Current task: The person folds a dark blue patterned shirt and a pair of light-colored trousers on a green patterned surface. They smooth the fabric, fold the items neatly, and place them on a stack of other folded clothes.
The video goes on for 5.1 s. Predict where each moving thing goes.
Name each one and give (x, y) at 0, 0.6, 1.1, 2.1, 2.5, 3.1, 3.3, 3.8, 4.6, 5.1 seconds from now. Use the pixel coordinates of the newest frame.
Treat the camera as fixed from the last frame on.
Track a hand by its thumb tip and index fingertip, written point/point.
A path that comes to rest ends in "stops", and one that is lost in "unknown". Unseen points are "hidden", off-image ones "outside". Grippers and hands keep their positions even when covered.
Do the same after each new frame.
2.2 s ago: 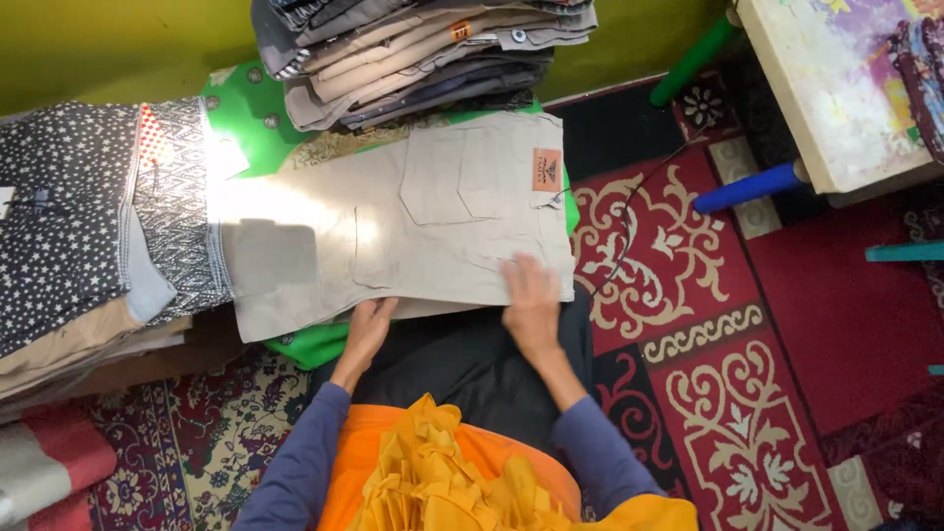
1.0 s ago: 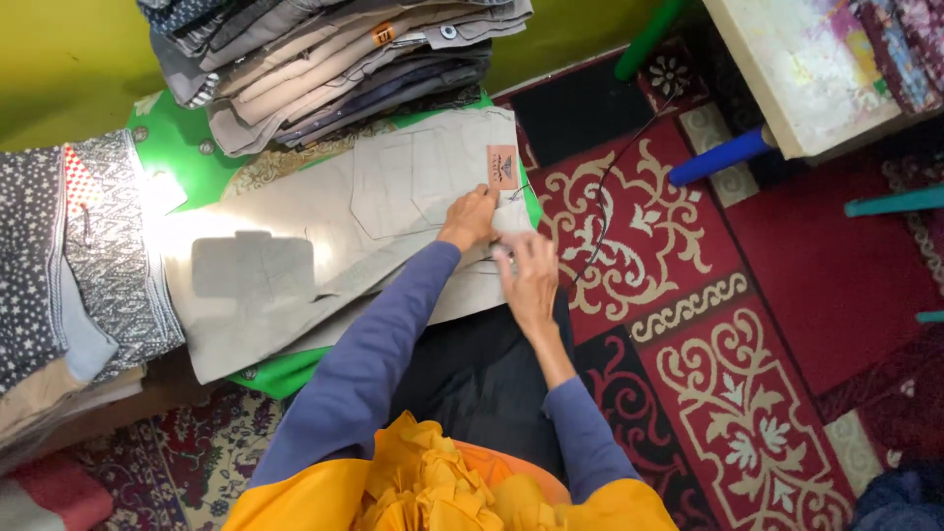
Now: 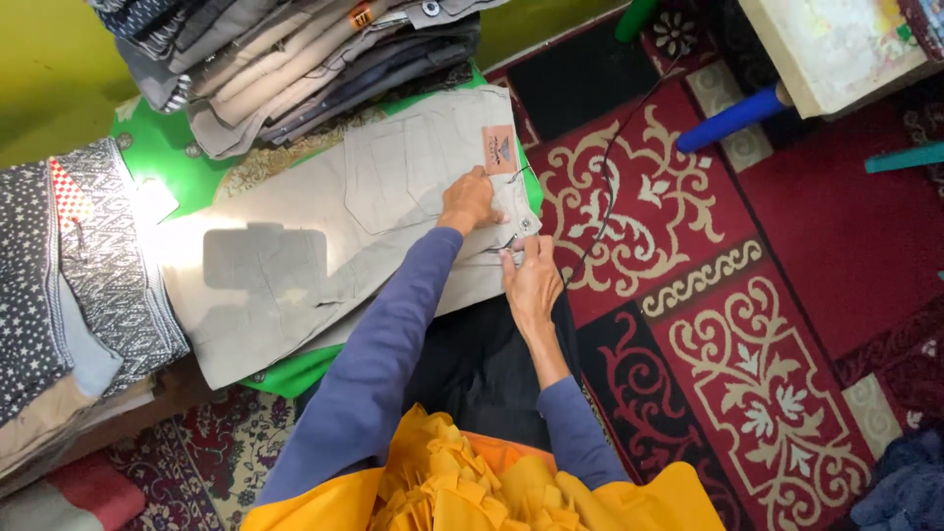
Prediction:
light beige cargo shorts: (354, 229) (349, 227) (345, 227) (339, 238) (332, 240) (346, 241) (349, 241) (348, 244) (340, 257) (334, 266)
left hand: (502, 220)/(485, 184) (499, 218)/(488, 203) (496, 206)/(488, 194) (392, 289)/(386, 298) (445, 285)/(458, 283) (467, 229)/(472, 216) (472, 217)/(475, 211) (470, 212)/(472, 217) (490, 326)/(499, 270) (414, 283)/(397, 248)
right hand: (503, 255)/(516, 251) (501, 249)/(510, 253) (450, 256)/(449, 243) (517, 255)/(525, 257) (496, 222)/(518, 221) (506, 259)/(518, 247) (490, 265)/(483, 260) (416, 309)/(405, 299) (545, 253)/(536, 241) (523, 270)/(538, 242)

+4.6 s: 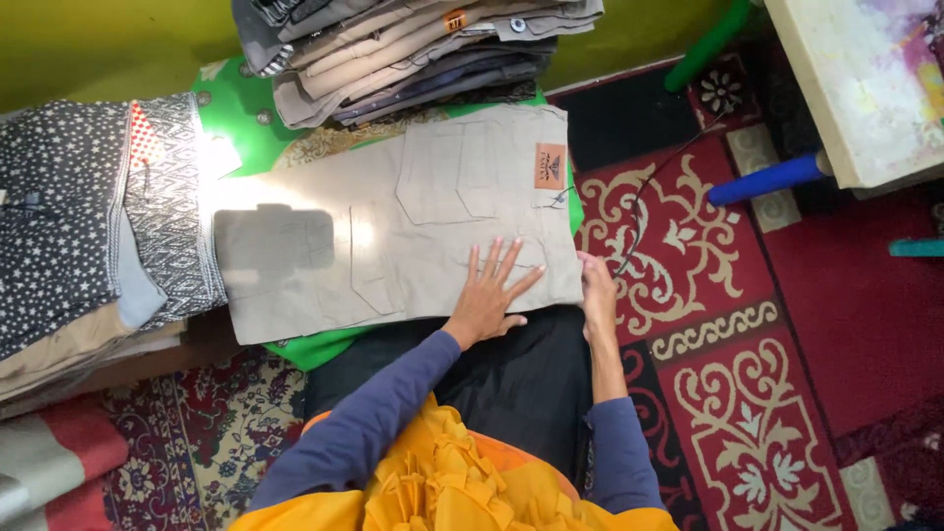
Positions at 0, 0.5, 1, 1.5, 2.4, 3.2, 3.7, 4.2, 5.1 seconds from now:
left hand: (524, 322)/(543, 270) (460, 269)/(449, 232) (469, 244)/(454, 208) (471, 240)/(458, 208) (440, 237)/(438, 234) (412, 219)/(380, 186) (351, 234)/(331, 202) (331, 210)/(310, 182) (339, 289)/(326, 258)
right hand: (586, 263)/(578, 251) (561, 277)/(578, 253) (577, 200)/(585, 201) (569, 177)/(567, 168) (495, 215)/(510, 189) (496, 226)/(513, 198) (496, 223)/(514, 196) (498, 223)/(516, 196) (497, 254)/(513, 217)

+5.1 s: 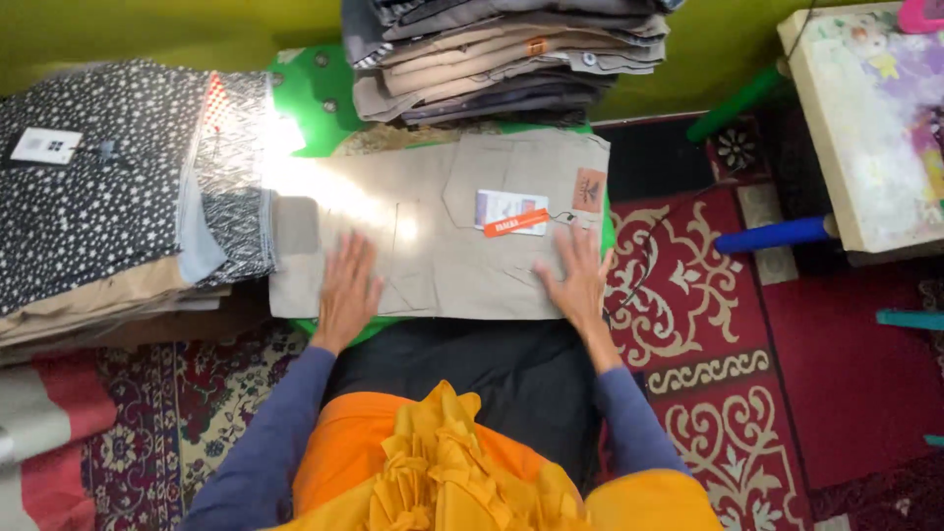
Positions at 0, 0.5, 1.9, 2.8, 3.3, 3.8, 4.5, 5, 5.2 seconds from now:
light beige cargo shorts: (440, 233) (440, 233) (452, 221) (446, 232) (465, 227) stops
left hand: (381, 276)/(374, 245) (409, 327)/(404, 275) (341, 270)/(356, 250) (419, 168)/(424, 155) (413, 182)/(380, 153) (412, 160)/(392, 133) (419, 222)/(398, 195) (490, 178)/(477, 146) (491, 161)/(480, 128)
right hand: (536, 265)/(555, 233) (574, 312)/(554, 277) (584, 233)/(579, 205) (585, 194)/(596, 166) (533, 198)/(547, 171) stops

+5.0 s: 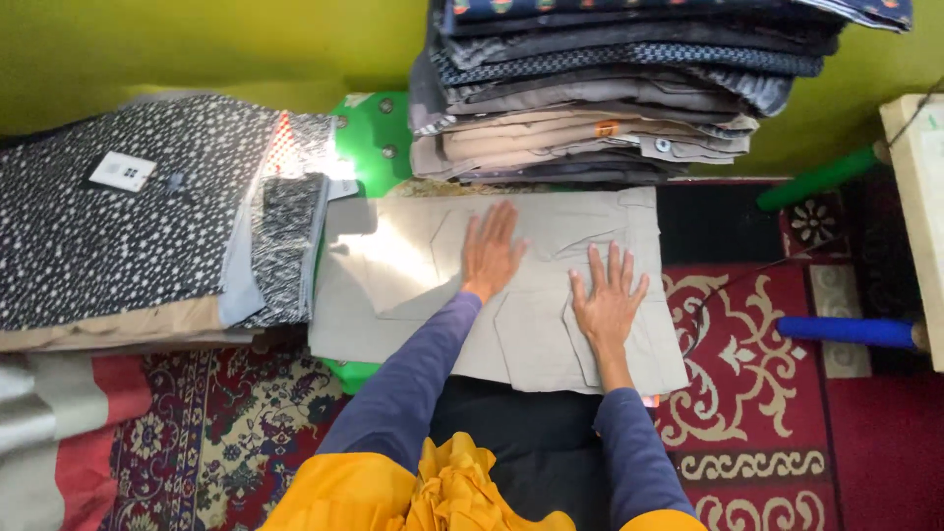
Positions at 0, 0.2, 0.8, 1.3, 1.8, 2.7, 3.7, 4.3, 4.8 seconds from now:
light beige cargo shorts: (494, 288) (494, 288) (494, 288) (494, 288) (494, 288) (494, 288) (547, 284) (560, 286) (559, 283)
left hand: (527, 243)/(517, 209) (530, 221)/(522, 188) (573, 222)/(575, 204) (588, 251)/(577, 207) (465, 329)/(451, 291) (342, 322)/(327, 324) (495, 285)/(485, 247) (478, 216)/(480, 186) (485, 245)/(491, 204)
right hand: (573, 273)/(591, 246) (571, 274)/(590, 247) (574, 276)/(594, 251) (577, 279)/(594, 255) (568, 277)/(586, 253) (443, 256)/(457, 229) (535, 294)/(555, 269) (536, 307)/(545, 285) (540, 306)/(538, 286)

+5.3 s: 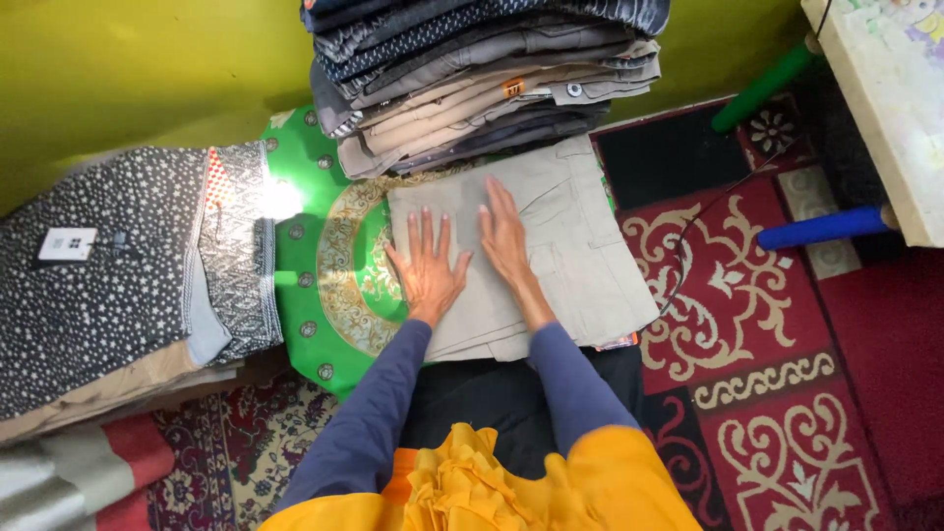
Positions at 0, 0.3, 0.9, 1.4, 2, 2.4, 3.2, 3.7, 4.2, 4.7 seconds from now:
light beige cargo shorts: (519, 251) (519, 251) (515, 253) (544, 257) (466, 286) (468, 283) (511, 269) (506, 267) (503, 262) (513, 267)
left hand: (468, 253)/(446, 217) (464, 255)/(439, 219) (424, 255)/(415, 243) (467, 254)/(444, 224) (368, 294)/(332, 277) (380, 290)/(361, 270) (453, 267)/(455, 240) (511, 280)/(502, 251) (526, 300)/(514, 260) (520, 301)/(507, 262)
right hand: (486, 211)/(486, 183) (491, 267)/(491, 234) (493, 310)/(495, 279) (512, 349)/(491, 297) (429, 385)/(414, 337) (424, 268)/(431, 240) (559, 247)/(535, 256) (523, 280)/(533, 263) (550, 269)/(566, 259) (509, 246)/(516, 212)

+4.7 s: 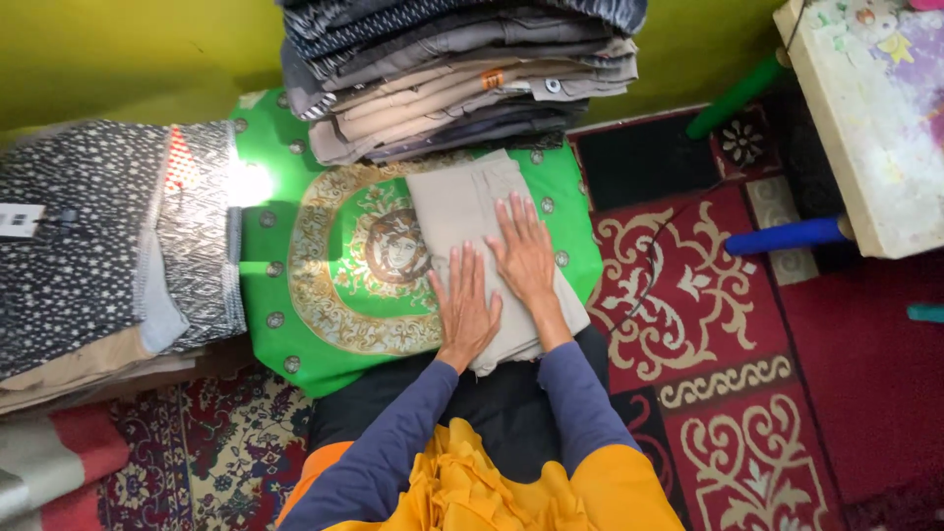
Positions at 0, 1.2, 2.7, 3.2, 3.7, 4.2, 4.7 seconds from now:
left hand: (496, 293)/(484, 254) (461, 219)/(445, 189) (518, 366)/(516, 310) (482, 275)/(452, 241) (452, 239)/(415, 227) (494, 265)/(463, 231) (493, 255)/(486, 239)
right hand: (486, 237)/(493, 203) (520, 252)/(545, 228) (563, 320)/(549, 305) (554, 310)/(559, 306) (545, 305)/(564, 275) (535, 293)/(561, 282) (521, 285)/(544, 270)

